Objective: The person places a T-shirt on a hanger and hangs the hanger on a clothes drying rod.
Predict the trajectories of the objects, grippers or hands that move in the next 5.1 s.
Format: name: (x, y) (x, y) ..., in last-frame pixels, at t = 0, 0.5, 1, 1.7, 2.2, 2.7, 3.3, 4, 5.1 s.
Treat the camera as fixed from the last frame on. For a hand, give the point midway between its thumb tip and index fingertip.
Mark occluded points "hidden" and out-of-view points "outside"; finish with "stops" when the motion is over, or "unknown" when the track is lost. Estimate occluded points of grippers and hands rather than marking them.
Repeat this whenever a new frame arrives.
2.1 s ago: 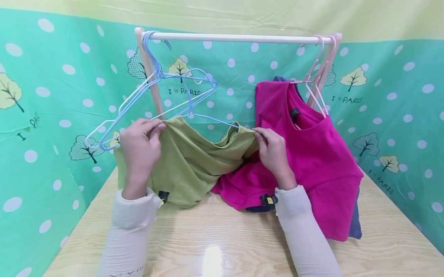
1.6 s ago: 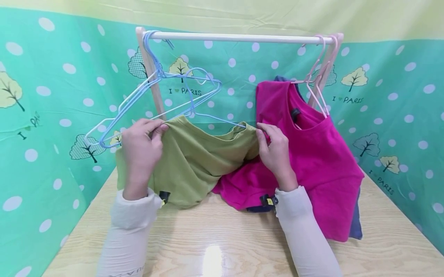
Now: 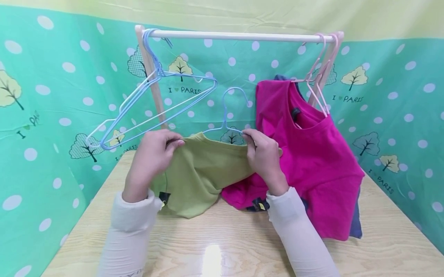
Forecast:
light blue wire hanger: (225, 127) (230, 125) (233, 125) (230, 125) (228, 128) (229, 128) (227, 129) (229, 125) (233, 130)
left hand: (180, 142) (171, 145) (160, 146) (174, 144) (168, 147) (171, 150) (173, 149) (175, 146) (183, 154)
right hand: (242, 133) (245, 131) (247, 131) (245, 131) (244, 132) (244, 132) (243, 134) (242, 130) (229, 134)

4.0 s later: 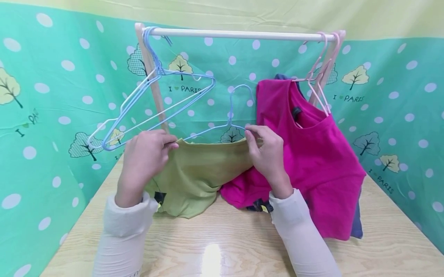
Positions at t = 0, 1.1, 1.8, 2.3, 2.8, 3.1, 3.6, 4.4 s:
green T-shirt: (197, 174) (198, 176) (196, 178) (198, 170) (202, 168) (205, 168) (215, 168) (236, 157)
light blue wire hanger: (230, 124) (233, 130) (221, 125) (216, 110) (222, 92) (229, 79) (244, 75) (265, 69)
left hand: (175, 145) (183, 153) (173, 159) (170, 155) (171, 152) (171, 149) (160, 143) (164, 134)
right hand: (243, 129) (229, 133) (209, 126) (206, 112) (210, 96) (218, 85) (232, 80) (260, 73)

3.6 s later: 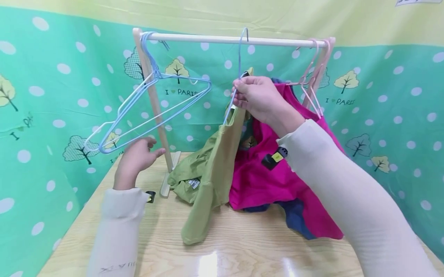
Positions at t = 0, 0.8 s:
green T-shirt: (212, 169) (232, 158)
light blue wire hanger: (239, 78) (260, 73)
left hand: (157, 145) (161, 136)
right hand: (228, 84) (255, 76)

